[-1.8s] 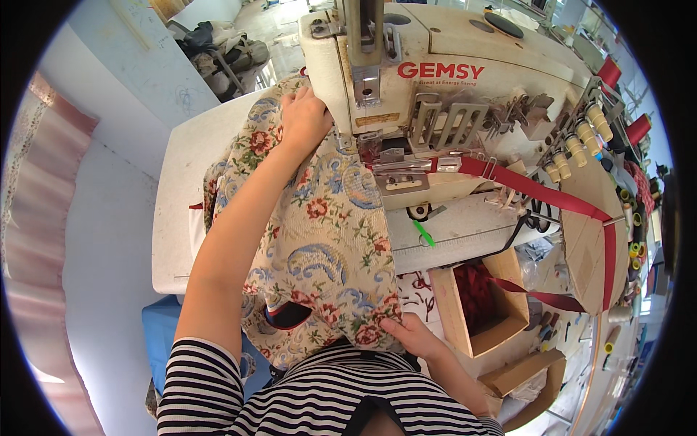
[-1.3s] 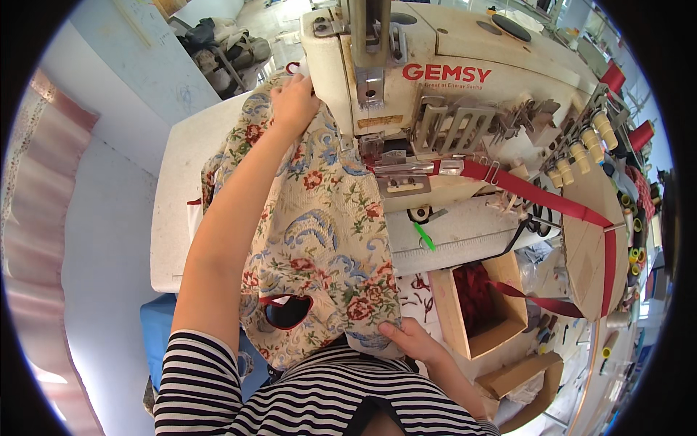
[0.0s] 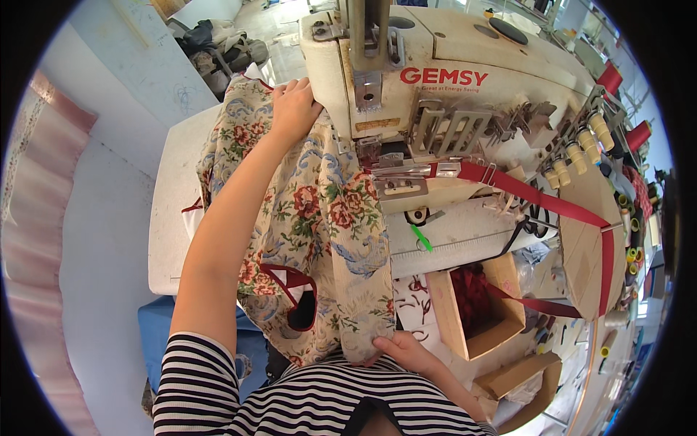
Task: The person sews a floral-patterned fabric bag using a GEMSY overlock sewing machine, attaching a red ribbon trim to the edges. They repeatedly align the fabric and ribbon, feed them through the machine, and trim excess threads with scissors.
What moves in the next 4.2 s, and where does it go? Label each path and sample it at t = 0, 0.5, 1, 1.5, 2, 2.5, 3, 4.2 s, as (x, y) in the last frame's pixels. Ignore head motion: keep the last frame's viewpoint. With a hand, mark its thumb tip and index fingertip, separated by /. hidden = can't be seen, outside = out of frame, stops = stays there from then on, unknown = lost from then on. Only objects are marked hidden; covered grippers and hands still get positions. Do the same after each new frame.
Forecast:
floral fabric piece with red trim: (303, 218) (299, 210) (303, 224) (275, 203) (292, 228) (274, 206) (264, 202) (266, 200)
left hand: (321, 99)/(321, 89) (290, 199)/(271, 168) (283, 205)/(295, 189) (346, 187)/(351, 175) (336, 156)/(330, 145) (364, 234)/(364, 227) (349, 217)/(368, 202) (344, 214)/(368, 201)
right hand: (374, 340)/(360, 345) (376, 319)/(362, 329) (370, 313)/(360, 318) (377, 315)/(371, 329) (373, 277)/(368, 293) (367, 241)/(370, 266) (360, 211)/(356, 231) (391, 240)/(390, 228)

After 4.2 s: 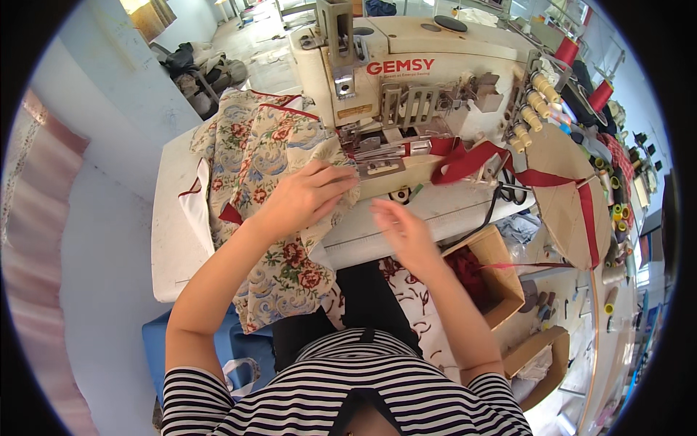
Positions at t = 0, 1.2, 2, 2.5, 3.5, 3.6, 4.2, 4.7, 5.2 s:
small green-handled snips: (415, 193) (415, 193) (415, 193) (415, 193) (365, 191) (360, 188) (356, 184) (355, 183) hidden
left hand: (334, 197)/(354, 183) (328, 189)/(351, 176) (331, 183)/(353, 168) (320, 220)/(345, 188) (320, 191)/(343, 177) (318, 192)/(341, 178) (316, 194)/(339, 181) (316, 194)/(341, 180) (323, 193)/(342, 181)
right hand: (378, 214)/(376, 207) (349, 187)/(341, 195) (319, 227)/(320, 232) (329, 233)/(322, 223) (379, 200)/(376, 181) (375, 196)/(370, 179) stops

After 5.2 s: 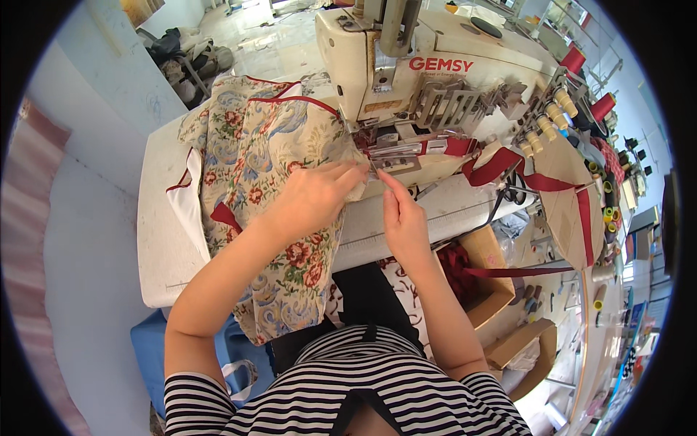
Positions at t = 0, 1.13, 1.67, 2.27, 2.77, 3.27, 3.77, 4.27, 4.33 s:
left hand: (334, 190)/(357, 178) (335, 192)/(359, 182) (332, 193)/(361, 179) (332, 193)/(364, 177) (332, 193)/(361, 172) (332, 192)/(359, 175) (339, 191)/(360, 175) (348, 194)/(363, 174) (350, 194)/(365, 173)

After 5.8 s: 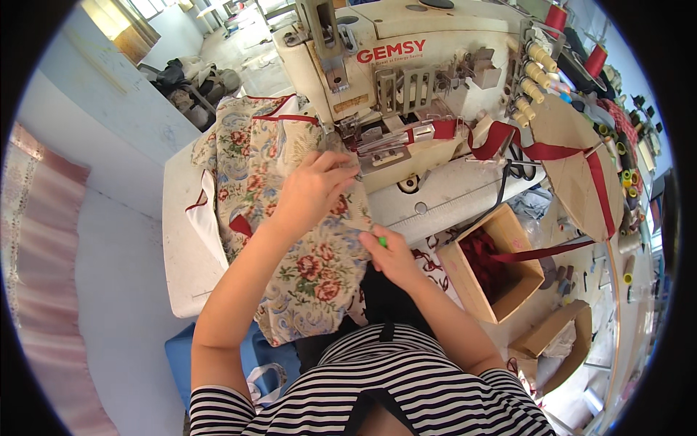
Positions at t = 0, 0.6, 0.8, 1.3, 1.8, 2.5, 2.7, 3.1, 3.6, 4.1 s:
floral fabric piece with red trim: (272, 207) (273, 206) (276, 203) (313, 228) (282, 210) (284, 208) (281, 206) (328, 203) (285, 209) (274, 218)
long red ribbon: (537, 150) (537, 150) (537, 150) (537, 150) (537, 150) (537, 150) (537, 150) (537, 150) (537, 150) (527, 139)
small green-handled snips: (382, 241) (402, 219) (401, 216) (445, 204) (424, 198) (393, 189) stops
left hand: (348, 182)/(354, 171) (349, 175)/(357, 159) (347, 174)/(357, 160) (340, 174)/(355, 161) (346, 176)/(360, 166) (345, 172)/(344, 163) (340, 162)/(339, 155) (272, 129)/(273, 120) (187, 195)/(187, 189) (160, 261)/(150, 253)
right hand: (362, 234)/(367, 247) (381, 217)/(385, 230) (379, 212)/(383, 222) (436, 209)/(442, 202) (420, 198)/(416, 191) (387, 275)/(371, 275) (390, 266)/(375, 263) (394, 256)/(384, 251) (429, 247)/(426, 241) (591, 174)/(594, 177)

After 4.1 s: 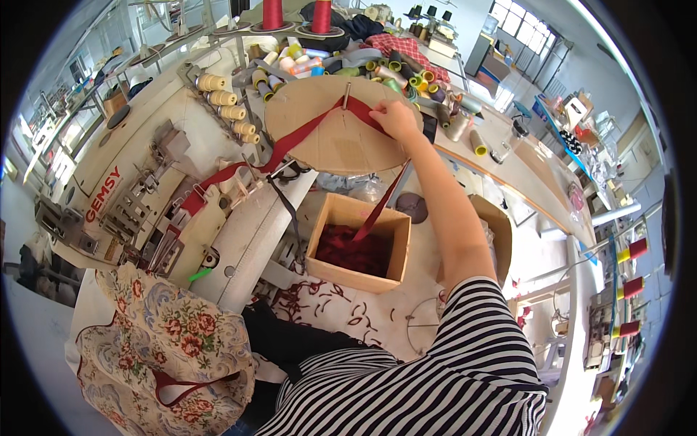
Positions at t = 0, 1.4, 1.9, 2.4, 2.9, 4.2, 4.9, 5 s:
long red ribbon: (300, 136) (255, 155) stops
left hand: (121, 435)/(112, 434) (153, 301)/(148, 285) (157, 284)/(152, 277) (144, 274)/(141, 267) (187, 318)/(190, 298) (164, 295)/(166, 276) (159, 289)/(160, 274) (155, 291)/(157, 278)
right hand: (375, 115)/(381, 113) (235, 330)/(228, 334) (257, 333)/(252, 341) (233, 321)/(226, 327) (210, 308)/(209, 319) (202, 347)/(202, 353) (215, 304)/(213, 313) (208, 300)/(206, 309)

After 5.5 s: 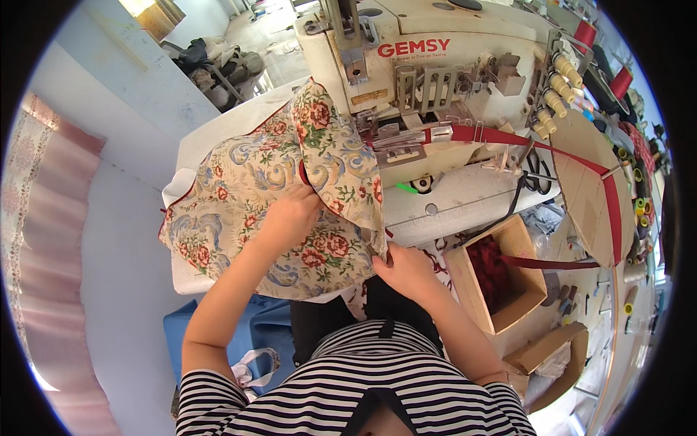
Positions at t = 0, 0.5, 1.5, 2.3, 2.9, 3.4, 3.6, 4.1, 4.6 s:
floral fabric piece with red trim: (283, 196) (286, 214) (312, 225) (304, 216) (329, 229) (317, 216) (310, 214) (300, 212) (284, 234)
left hand: (313, 207)/(315, 205) (341, 235)/(346, 238) (313, 181)/(318, 174) (339, 218)/(347, 219) (331, 199)/(335, 203) (318, 160)/(322, 164) (313, 141)/(316, 144) (304, 316)/(299, 307) (180, 277)/(185, 262)
right hand: (377, 257)/(387, 255) (388, 236)/(365, 238) (390, 213)/(375, 218) (404, 253)/(404, 244) (417, 231)/(414, 240) (402, 207)/(402, 214) (393, 210)/(399, 208) (380, 253)/(389, 255) (377, 273)/(378, 255)

